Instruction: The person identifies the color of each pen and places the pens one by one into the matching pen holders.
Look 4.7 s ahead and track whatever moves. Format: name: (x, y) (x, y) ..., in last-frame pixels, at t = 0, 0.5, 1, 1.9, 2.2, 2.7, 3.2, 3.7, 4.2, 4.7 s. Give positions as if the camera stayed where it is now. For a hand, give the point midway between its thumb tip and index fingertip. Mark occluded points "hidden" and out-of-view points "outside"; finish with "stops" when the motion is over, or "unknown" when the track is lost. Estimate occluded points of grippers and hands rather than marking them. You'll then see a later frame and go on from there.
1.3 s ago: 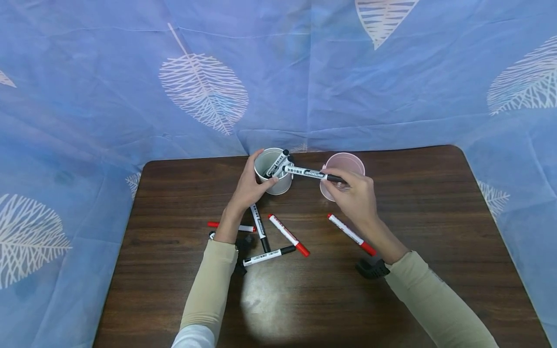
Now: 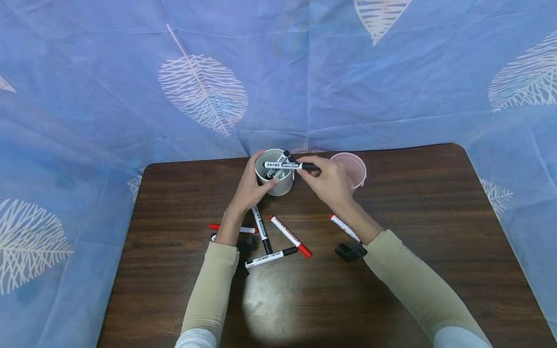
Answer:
left hand: (277, 164) (277, 164) (277, 164) (263, 164) (260, 167) (253, 178) (247, 185) (240, 191) (233, 202) (231, 217)
right hand: (304, 165) (299, 166) (294, 160) (293, 159) (292, 159) (285, 161) stops

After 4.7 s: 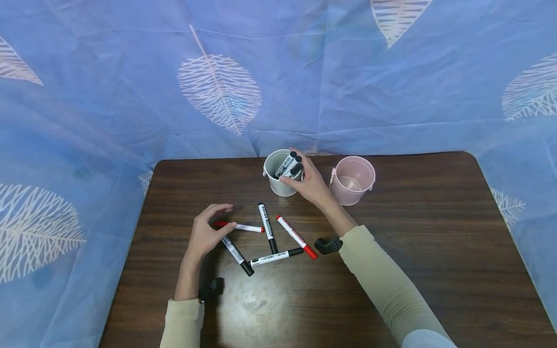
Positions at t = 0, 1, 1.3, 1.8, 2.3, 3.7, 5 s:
left hand: (240, 215) (230, 228) (231, 230) (233, 237) (232, 243) (232, 251) (229, 244)

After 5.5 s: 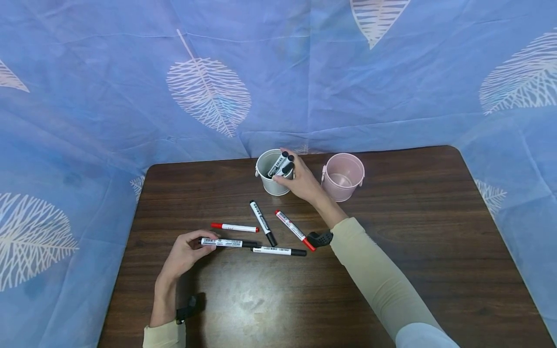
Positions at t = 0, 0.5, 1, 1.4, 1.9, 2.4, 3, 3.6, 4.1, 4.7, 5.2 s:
black-capped white marker: (229, 243) (225, 238) (225, 236) (223, 234) (226, 232) (225, 226) (223, 216) (223, 211) (225, 208) (228, 199) (231, 193)
left hand: (222, 244) (218, 240) (217, 238) (216, 233) (218, 230) (217, 226) (215, 217) (215, 211) (217, 210) (218, 200) (223, 194)

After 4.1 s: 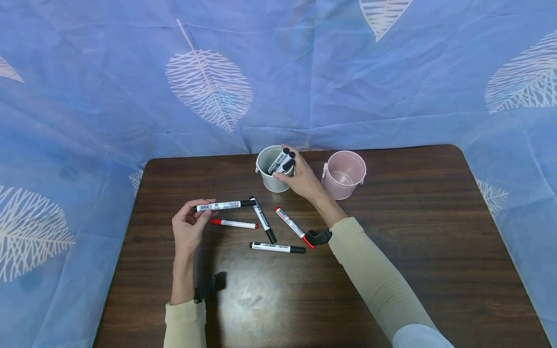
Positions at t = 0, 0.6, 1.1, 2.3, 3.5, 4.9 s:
black-capped white marker: (225, 205) (228, 196) (231, 190) (232, 179) (241, 166) (247, 155)
left hand: (216, 207) (218, 197) (222, 190) (223, 182) (233, 168) (241, 155)

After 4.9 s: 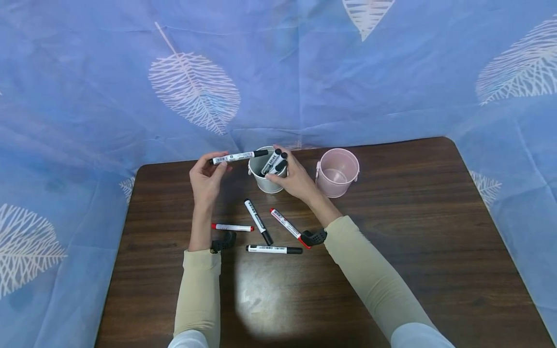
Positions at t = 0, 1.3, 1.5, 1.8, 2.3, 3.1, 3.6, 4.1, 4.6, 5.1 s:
black-capped white marker: (238, 157) (257, 161) stops
left hand: (232, 157) (243, 154) (243, 154) (242, 155) (241, 167) (249, 186) (250, 192) (253, 199) (257, 201) (256, 208)

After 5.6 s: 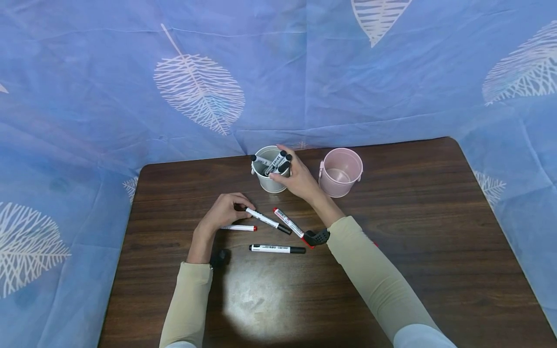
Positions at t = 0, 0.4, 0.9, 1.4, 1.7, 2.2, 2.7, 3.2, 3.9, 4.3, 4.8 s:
black-capped white marker: (267, 219) (266, 217) (262, 211) (258, 210) (255, 205) (251, 196) (243, 181) (242, 177) (240, 167) stops
left hand: (260, 212) (257, 210) (252, 204) (247, 202) (244, 199) (238, 190) (229, 177) (228, 172) (224, 164) (225, 160) (228, 158)

